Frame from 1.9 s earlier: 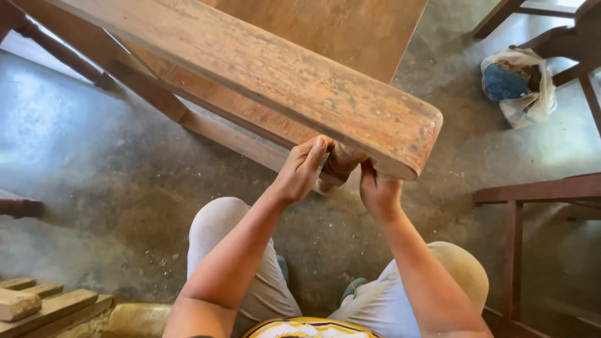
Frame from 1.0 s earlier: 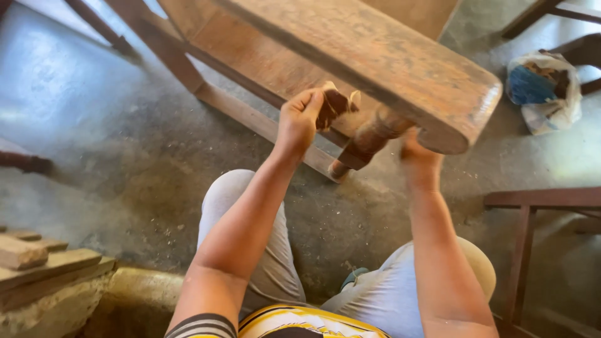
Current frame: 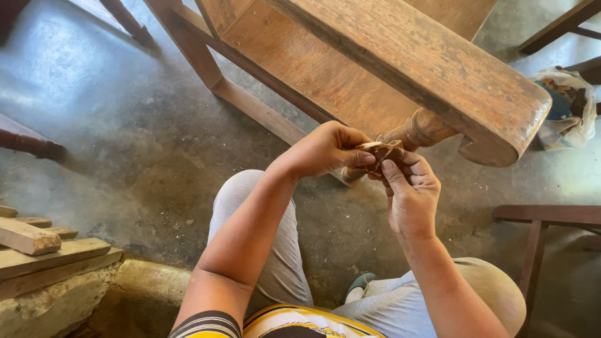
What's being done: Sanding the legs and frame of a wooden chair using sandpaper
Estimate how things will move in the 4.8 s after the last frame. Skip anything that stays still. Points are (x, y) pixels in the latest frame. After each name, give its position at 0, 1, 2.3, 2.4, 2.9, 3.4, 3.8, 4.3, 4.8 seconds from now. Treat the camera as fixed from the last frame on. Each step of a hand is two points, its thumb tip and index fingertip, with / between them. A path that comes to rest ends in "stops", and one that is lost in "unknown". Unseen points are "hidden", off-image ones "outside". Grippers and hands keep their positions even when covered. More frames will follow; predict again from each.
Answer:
worn brown sandpaper piece: (380, 155) (382, 137) (390, 152) (393, 150) (405, 150) (383, 143) (382, 149) hidden hidden
left hand: (372, 166)/(380, 151) (383, 130)/(382, 145) (368, 129)/(381, 133) (369, 123)/(381, 133) (393, 114)/(400, 122) (381, 125)/(405, 143) (382, 132)/(406, 138) (371, 140)/(398, 139) (367, 148)/(390, 138)
right hand: (387, 163)/(391, 157) (408, 150)/(417, 140) (402, 161)/(404, 159) (407, 160)/(407, 158) (415, 158)/(421, 154) (410, 161)/(408, 149) (425, 155)/(416, 164) (439, 152)/(435, 133) (437, 146)/(419, 137)

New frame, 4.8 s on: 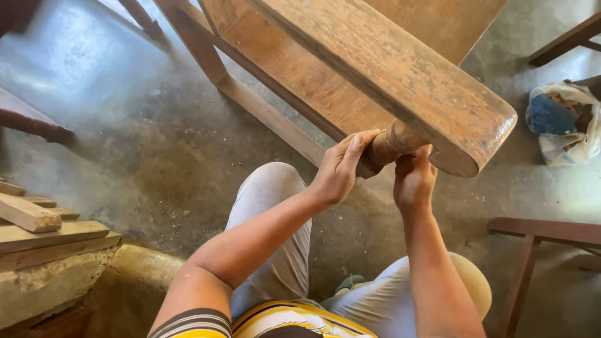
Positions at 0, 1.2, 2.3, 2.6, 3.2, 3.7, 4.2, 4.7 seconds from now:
worn brown sandpaper piece: hidden hidden (359, 154) (356, 153) (358, 151) (380, 142) (357, 152) (368, 122)
left hand: (361, 140)/(384, 133) (374, 145)/(391, 127) (354, 160)/(345, 126) (354, 166)/(343, 130) (357, 153)/(354, 120) (368, 162)/(371, 121) (368, 182)/(356, 144) (359, 165)/(362, 127)
right hand: (431, 145)/(414, 135) (453, 149)/(442, 139) (464, 145)/(472, 131) (461, 145)/(473, 132) (464, 149)/(469, 140) (466, 146)/(468, 139) (466, 144)/(470, 134) (462, 150)/(465, 139)

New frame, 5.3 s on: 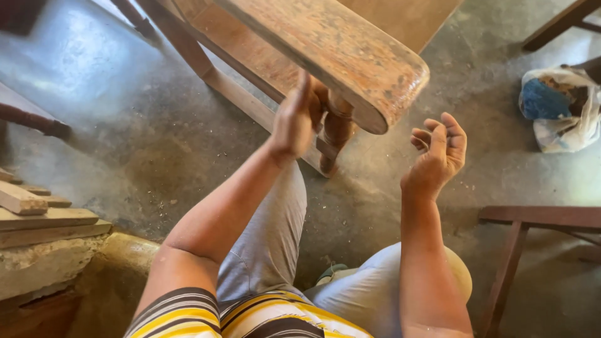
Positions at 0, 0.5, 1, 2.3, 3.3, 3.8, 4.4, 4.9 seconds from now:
worn brown sandpaper piece: (317, 101) hidden hidden (356, 131) (359, 125) (366, 141) (357, 127) (355, 132)
left hand: (304, 76)/(322, 126) (333, 95)/(348, 97) (327, 81)/(343, 90) outside outside stops
right hand: (444, 128)/(446, 117) (431, 123)/(430, 112) (424, 128)/(415, 115) (329, 126)/(375, 123) (332, 115)/(381, 113) (341, 128)/(382, 132) (337, 129)/(378, 121) (332, 125)/(376, 126)

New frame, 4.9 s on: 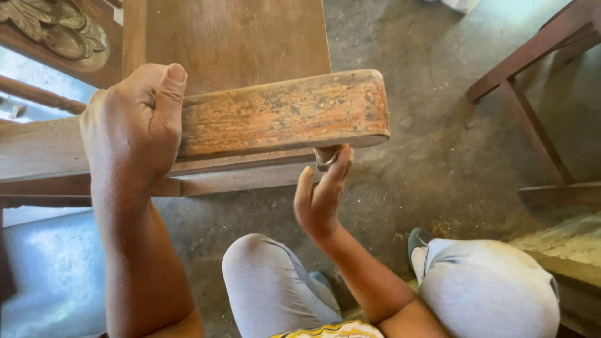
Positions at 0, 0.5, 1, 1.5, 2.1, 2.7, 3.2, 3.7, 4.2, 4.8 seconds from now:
worn brown sandpaper piece: (330, 160) (331, 159) (342, 158) (336, 159) (329, 162) (332, 158) (337, 155) (332, 159) (342, 153) (347, 158)
left hand: (170, 65)/(173, 86) (171, 67)/(174, 92) (169, 69)/(172, 93) (171, 74)/(172, 94) (168, 76)/(166, 94) (174, 74)/(173, 96) (172, 75)/(169, 100) (166, 74)/(161, 100) stops
right hand: (307, 170)/(341, 142) (312, 174)/(344, 146) (330, 171)/(330, 148) (345, 163)/(335, 140) (303, 194)/(338, 156) (298, 186)/(335, 159) (304, 176)/(340, 158) (299, 180)/(336, 159) (300, 176)/(331, 153) (309, 177)/(337, 158)

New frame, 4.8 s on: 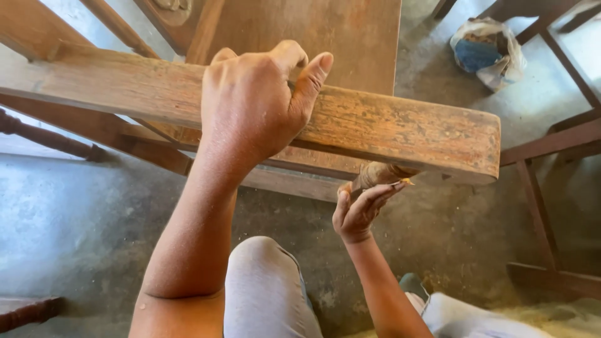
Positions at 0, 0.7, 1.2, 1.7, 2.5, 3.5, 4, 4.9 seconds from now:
worn brown sandpaper piece: (396, 184) (395, 188) (382, 187) (393, 190) (374, 180) (357, 212) (373, 195) (347, 191)
left hand: (320, 57)/(287, 80) (315, 59)/(287, 74) (302, 53)/(273, 55) (307, 54)/(276, 47) (309, 44)/(279, 38) (347, 223)/(353, 209) (378, 203)/(361, 177) (362, 194)/(340, 186)
right hand: (349, 191)/(389, 182) (384, 206)/(420, 181) (371, 188)/(395, 153) (367, 203)/(399, 171) (339, 190)/(362, 174) (367, 216)/(372, 213) (484, 154)/(444, 109) (433, 150)/(384, 120)

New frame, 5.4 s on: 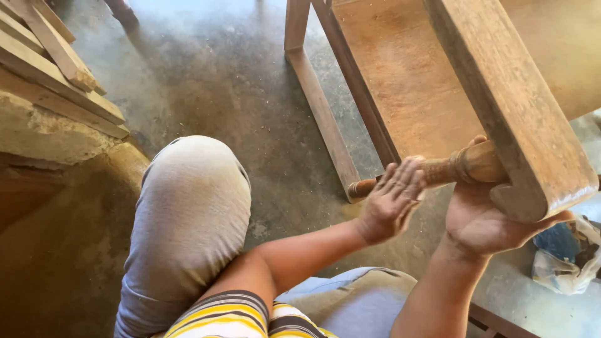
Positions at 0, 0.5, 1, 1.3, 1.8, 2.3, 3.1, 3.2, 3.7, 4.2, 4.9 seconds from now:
worn brown sandpaper piece: (415, 178) (403, 168) (416, 166) (415, 161) (440, 147) (424, 159) (446, 161) (431, 151) (434, 164) (432, 159) (423, 157)
left hand: (426, 196)/(426, 169) (405, 186)/(409, 161) (421, 179)/(428, 154) (417, 176)/(429, 160) (427, 161)/(429, 164) (424, 174)/(433, 151) (441, 175)/(450, 159) (430, 179)/(440, 157) (430, 177)/(437, 156) (431, 176)/(444, 162) (425, 156)/(434, 158)
right hand: (566, 217)/(554, 142) (563, 205)/(560, 147) (564, 205)/(575, 157) (563, 214)/(600, 170) (549, 202)/outside (547, 194)/outside (556, 200)/outside (552, 199)/outside (561, 200)/outside (572, 208)/outside (560, 203)/outside

